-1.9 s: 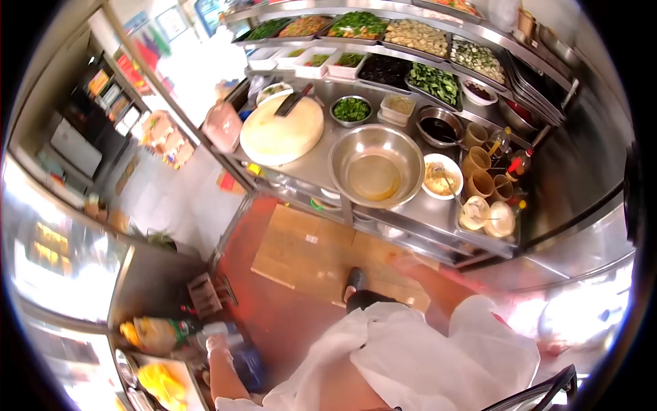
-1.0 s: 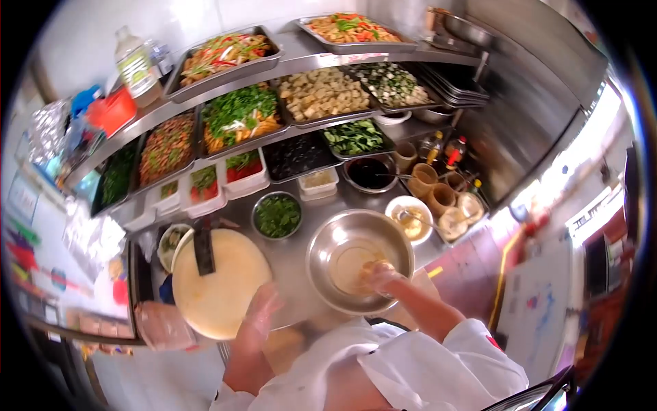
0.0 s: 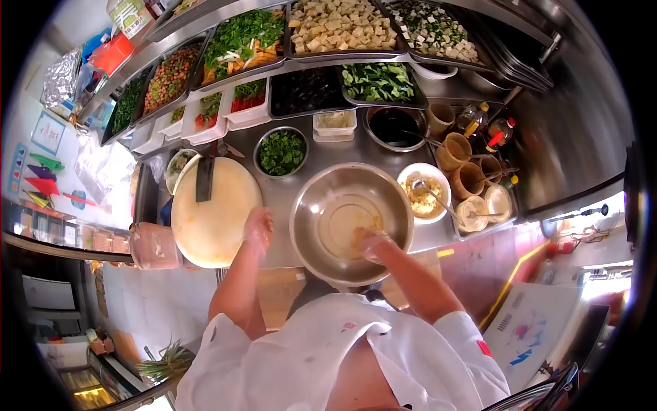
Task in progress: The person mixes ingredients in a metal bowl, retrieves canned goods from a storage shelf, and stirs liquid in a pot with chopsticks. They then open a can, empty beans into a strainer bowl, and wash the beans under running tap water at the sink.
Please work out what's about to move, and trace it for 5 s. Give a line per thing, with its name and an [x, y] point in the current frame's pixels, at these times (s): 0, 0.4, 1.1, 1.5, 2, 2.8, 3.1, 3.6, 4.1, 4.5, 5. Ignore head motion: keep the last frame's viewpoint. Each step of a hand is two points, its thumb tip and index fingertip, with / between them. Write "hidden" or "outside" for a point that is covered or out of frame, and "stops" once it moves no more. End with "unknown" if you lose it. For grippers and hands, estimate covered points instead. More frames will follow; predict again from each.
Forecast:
large steel mixing bowl: [351, 224] [353, 225] [354, 225] [353, 224] [351, 223] [354, 239] [351, 234] [351, 228] stops
small steel bowl of chopped herbs: [280, 152] [279, 144] [279, 133] stops
left hand: [257, 205]/[268, 209] [270, 165]/[285, 167] [267, 215]/[273, 219] [280, 248]/[282, 250] [309, 263]/[319, 260] [308, 256]/[313, 258] [297, 255]/[301, 258] [294, 250]/[298, 253] [298, 248]/[304, 250] [289, 241]/[305, 242] [314, 236]/[323, 228]
right hand: [364, 253]/[359, 242] [358, 247]/[358, 227] [358, 240]/[358, 220] [368, 236]/[359, 214] [344, 224]/[349, 208] [362, 245]/[366, 237] [356, 264]/[353, 255] [352, 253]/[357, 245] [352, 250]/[358, 242] [360, 237]/[363, 232] [368, 236]/[367, 232]

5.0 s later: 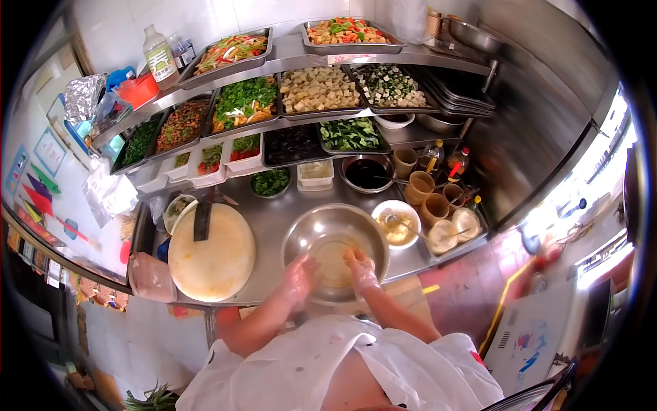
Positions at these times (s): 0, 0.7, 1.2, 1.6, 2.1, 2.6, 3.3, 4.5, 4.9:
left hand: [303, 254]/[310, 254] [313, 237]/[318, 241] [310, 235]/[314, 239] [306, 235]/[313, 240] [311, 238]/[313, 240] [331, 242]/[328, 241] [343, 252]/[334, 237] [310, 257]/[302, 252] [347, 272]/[335, 255]
right hand: [348, 252]/[347, 252] [330, 270]/[335, 261] [332, 268]/[336, 262] [318, 276]/[323, 261] [325, 266]/[330, 259] [331, 265]/[334, 256] [333, 258]/[338, 251] [342, 256]/[349, 247] [369, 239]/[363, 245]

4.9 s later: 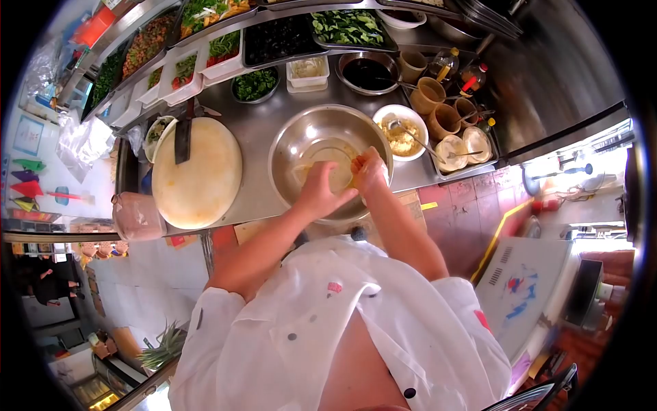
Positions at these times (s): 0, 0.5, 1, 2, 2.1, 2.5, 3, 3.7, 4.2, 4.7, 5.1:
left hand: [346, 187]/[331, 166] [344, 180]/[339, 159] [330, 172]/[318, 154] [348, 172]/[344, 169] [346, 170]/[342, 162] [303, 202]/[299, 198] [218, 327]/[222, 327] [184, 347]/[185, 347] [140, 338]/[140, 337] [104, 341]/[106, 341] [90, 326]/[90, 326]
right hand: [371, 147]/[363, 154] [358, 155]/[349, 159] [330, 172]/[336, 159] [421, 238]/[420, 230] [419, 236]/[418, 229] [369, 225]/[366, 225] [215, 273]/[220, 274] [130, 285]/[132, 283] [106, 278]/[106, 276] [98, 272]/[99, 271] [67, 286]/[68, 285]

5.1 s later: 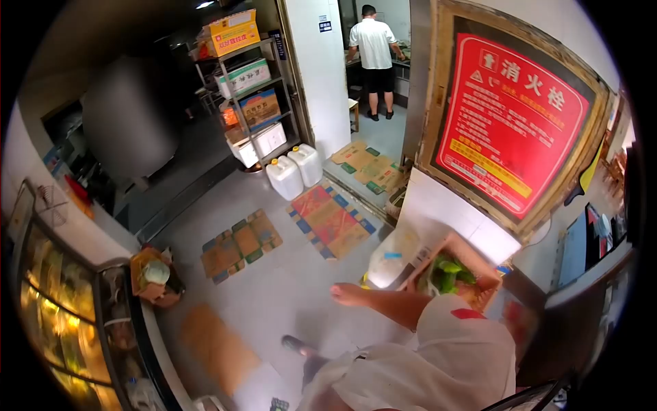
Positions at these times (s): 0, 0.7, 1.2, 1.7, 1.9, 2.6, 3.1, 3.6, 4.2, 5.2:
pale blue plastic basket: hidden hidden hidden hidden hidden [198, 34] [207, 31] [207, 17] [222, 22] [222, 22]
left hand: [291, 396]/[294, 398] [182, 224]/[183, 227] [182, 202]/[181, 205] [183, 129]/[183, 131] [184, 118]/[184, 118] [195, 41]/[193, 39] [201, 37]/[200, 25] [198, 27]/[200, 23] [202, 22]/[206, 19] [205, 35]/[204, 32]
right hand: [336, 299]/[339, 298] [299, 240]/[306, 244] [228, 137]/[228, 139] [227, 147]/[228, 150] [230, 148]/[232, 150] [219, 120]/[221, 122] [218, 120]/[220, 122] [223, 119]/[226, 121] [222, 126]/[225, 129] [191, 44]/[193, 43]

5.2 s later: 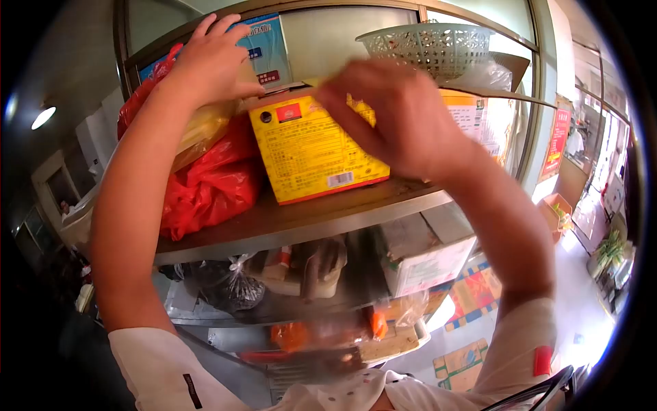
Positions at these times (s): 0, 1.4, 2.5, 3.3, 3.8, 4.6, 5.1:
yellow cardboard box with red trim: [316, 142] [313, 149] [298, 155] [314, 156] [332, 151] [262, 311] hidden
left hand: [252, 78]/[236, 61] [296, 109]/[294, 109] [298, 103]/[297, 96] [304, 104]/[304, 94] [294, 107]/[303, 92] outside unknown
right hand: [331, 102]/[339, 90] [326, 62]/[347, 35] [309, 88]/[313, 75] [320, 92]/[320, 75] [331, 85]/[333, 83] [267, 410]/[254, 388] unknown

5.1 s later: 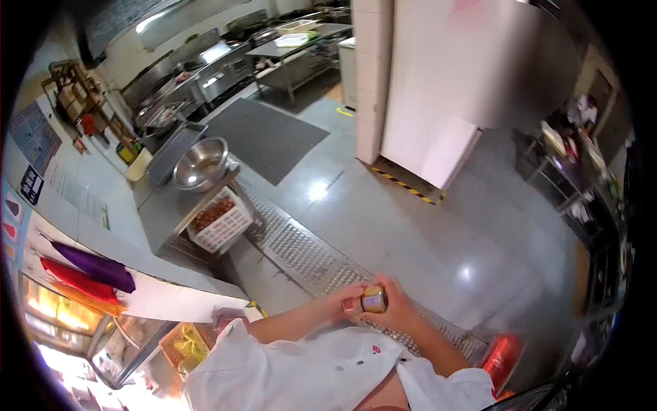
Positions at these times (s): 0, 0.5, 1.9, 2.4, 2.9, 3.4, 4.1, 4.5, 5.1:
small yellow can: [372, 300] [306, 149] [271, 66] [305, 35] [323, 26] [347, 23] [362, 22] [374, 20] [390, 22]
wooden chopsticks: hidden hidden hidden hidden hidden [392, 64] [392, 64] [386, 52] [390, 44]
left hand: [364, 290]/[379, 286] [300, 145]/[306, 149] [273, 65]/[269, 66] [305, 35]/[305, 35] [323, 26]/[323, 26] [346, 23]/[349, 23] [360, 22]/[364, 22] [372, 20]/[377, 19] [384, 22]/[387, 22]
right hand: [363, 317]/[377, 277] [302, 156]/[299, 138] [317, 50]/[319, 52] [325, 43]/[326, 45] [342, 31]/[343, 32] [357, 30]/[358, 32] [374, 32]/[375, 33] [376, 19]/[377, 18] [387, 11]/[389, 12]

